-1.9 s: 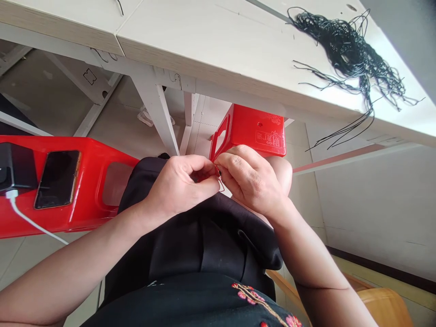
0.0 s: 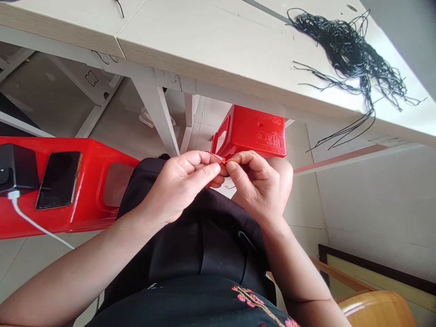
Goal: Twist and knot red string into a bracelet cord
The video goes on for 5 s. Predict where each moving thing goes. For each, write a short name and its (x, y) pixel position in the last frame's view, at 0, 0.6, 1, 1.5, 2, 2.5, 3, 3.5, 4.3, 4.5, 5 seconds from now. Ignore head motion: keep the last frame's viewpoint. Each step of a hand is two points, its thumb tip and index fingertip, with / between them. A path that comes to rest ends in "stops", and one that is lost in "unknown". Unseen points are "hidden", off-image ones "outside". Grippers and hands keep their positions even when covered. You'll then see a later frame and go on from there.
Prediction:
red string cord: (223, 163) (222, 163) (221, 161) (218, 163) (219, 171) (221, 172) (223, 175) (222, 165) (227, 170) stops
left hand: (224, 165)/(225, 165) (224, 169)/(221, 163) (225, 166)/(222, 162) (218, 166)/(213, 154) (219, 177)/(214, 156) (219, 170)/(210, 155) (222, 178)/(215, 158) (225, 167)/(214, 152) (226, 172)/(216, 147) (224, 172)/(215, 150) (224, 174)/(222, 172)
right hand: (228, 163)/(231, 173) (230, 165)/(225, 171) (228, 165)/(224, 175) (230, 165)/(225, 175) (220, 169)/(226, 184) (234, 168)/(230, 181) (232, 172)/(230, 186) (232, 167)/(229, 179) (240, 171)/(238, 181) (234, 171)/(229, 176) (233, 171)/(233, 179)

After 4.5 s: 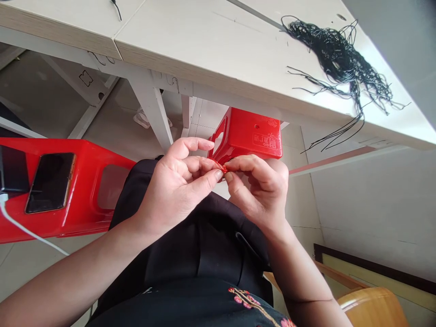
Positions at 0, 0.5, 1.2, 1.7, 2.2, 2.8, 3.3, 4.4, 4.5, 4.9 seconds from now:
left hand: (222, 173)/(212, 152) (221, 176)/(219, 173) (214, 174)/(222, 177) (216, 176)/(219, 177) (213, 172)/(216, 183) (215, 169)/(211, 176) (215, 178)/(213, 185) (222, 176)/(222, 176) (221, 177)/(221, 178) (224, 175)/(222, 166)
right hand: (231, 172)/(227, 177) (230, 172)/(230, 180) (228, 174)/(228, 181) (226, 175)/(227, 182) (220, 175)/(222, 182) (223, 172)/(221, 179) (230, 177)/(228, 189) (229, 174)/(217, 163) (225, 174)/(216, 172) (223, 172)/(220, 170)

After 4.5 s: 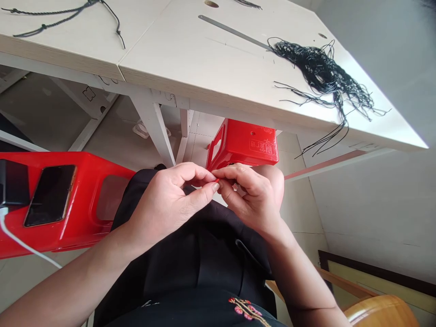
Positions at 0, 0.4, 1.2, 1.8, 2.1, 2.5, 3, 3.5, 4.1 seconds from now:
red string cord: (217, 181) (215, 176) (213, 178) (210, 178) (211, 180) (210, 178) (215, 185) (216, 186) (214, 192)
left hand: (217, 185)/(217, 186) (220, 183)/(218, 174) (218, 185)/(216, 172) (216, 176)/(213, 180) (215, 178)/(214, 182) (211, 180)/(212, 181) (212, 182)/(213, 187) (213, 184)/(216, 188) (213, 191)/(215, 194)
right hand: (221, 182)/(212, 180) (219, 180)/(215, 178) (218, 180)/(214, 183) (206, 190)/(211, 187) (216, 183)/(215, 184) (216, 184)/(212, 189) (215, 189)/(216, 193) (223, 183)/(214, 186) (219, 185)/(212, 189)

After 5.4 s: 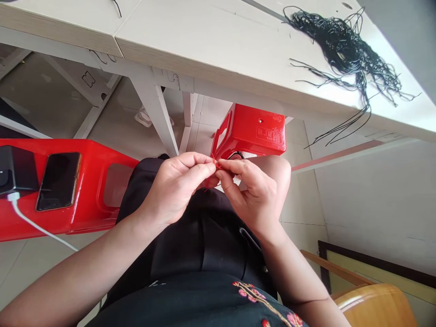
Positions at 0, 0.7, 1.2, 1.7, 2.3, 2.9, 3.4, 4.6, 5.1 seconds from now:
red string cord: (216, 165) (213, 177) (217, 181) (222, 177) (220, 179) (221, 181) (222, 185) (225, 181) (220, 186)
left hand: (217, 165)/(219, 170) (219, 163)/(217, 175) (223, 169)/(219, 180) (220, 178)/(221, 180) (217, 179)/(218, 186) (217, 183)/(216, 192) (215, 185)/(217, 194) (217, 182)/(219, 191) (210, 187)/(212, 200)
right hand: (220, 172)/(216, 171) (219, 176)/(219, 180) (225, 179)/(226, 188) (223, 180)/(226, 188) (225, 178)/(221, 184) (230, 180)/(229, 190) (227, 181)/(226, 192) (235, 178)/(233, 192) (226, 184)/(226, 196)

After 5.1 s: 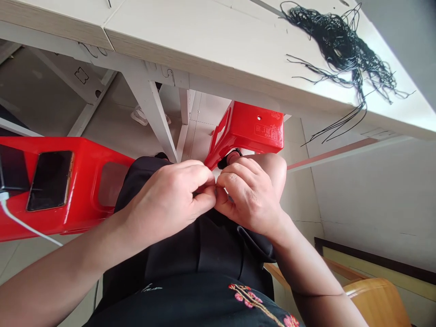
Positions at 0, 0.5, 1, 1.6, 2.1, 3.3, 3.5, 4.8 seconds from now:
left hand: (206, 184)/(207, 199) (206, 182)/(207, 190) (211, 186)/(210, 194) (215, 178)/(215, 185) (215, 184)/(222, 172) (213, 180)/(215, 157) (212, 182)/(214, 156) (212, 172)/(215, 173)
right hand: (221, 181)/(222, 194) (225, 178)/(222, 191) (213, 183)/(219, 195) (227, 183)/(223, 175) (226, 181)/(227, 166) (228, 176)/(223, 185) (224, 178)/(217, 186) (220, 185)/(223, 182)

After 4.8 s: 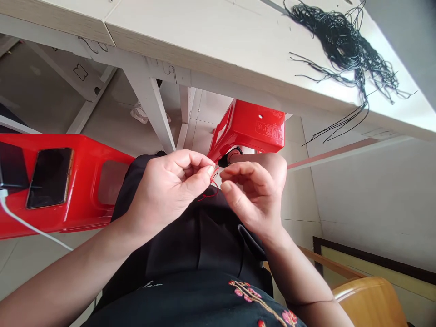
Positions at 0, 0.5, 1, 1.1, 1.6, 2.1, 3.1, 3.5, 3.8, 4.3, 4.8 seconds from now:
red string cord: (213, 182) (219, 175) (216, 174) (216, 173) (217, 173) (219, 179) (218, 182) (218, 181) (219, 181) (221, 181) (211, 174)
left hand: (214, 170)/(217, 172) (213, 178)/(215, 177) (209, 177)/(211, 181) (208, 175)/(210, 178) (211, 177)/(216, 184) (213, 182)/(218, 178) (211, 180)/(215, 186) (209, 181)/(215, 187) (214, 184)/(218, 191) (216, 182)/(217, 185) (213, 171)/(208, 171)
right hand: (222, 183)/(225, 180) (222, 178)/(222, 184) (222, 176)/(220, 181) (226, 175)/(223, 180) (222, 175)/(220, 180) (228, 179)/(227, 191) (228, 176)/(224, 191) (226, 175)/(223, 190) (221, 178)/(222, 194) (228, 174)/(225, 191) (213, 183)/(210, 171)

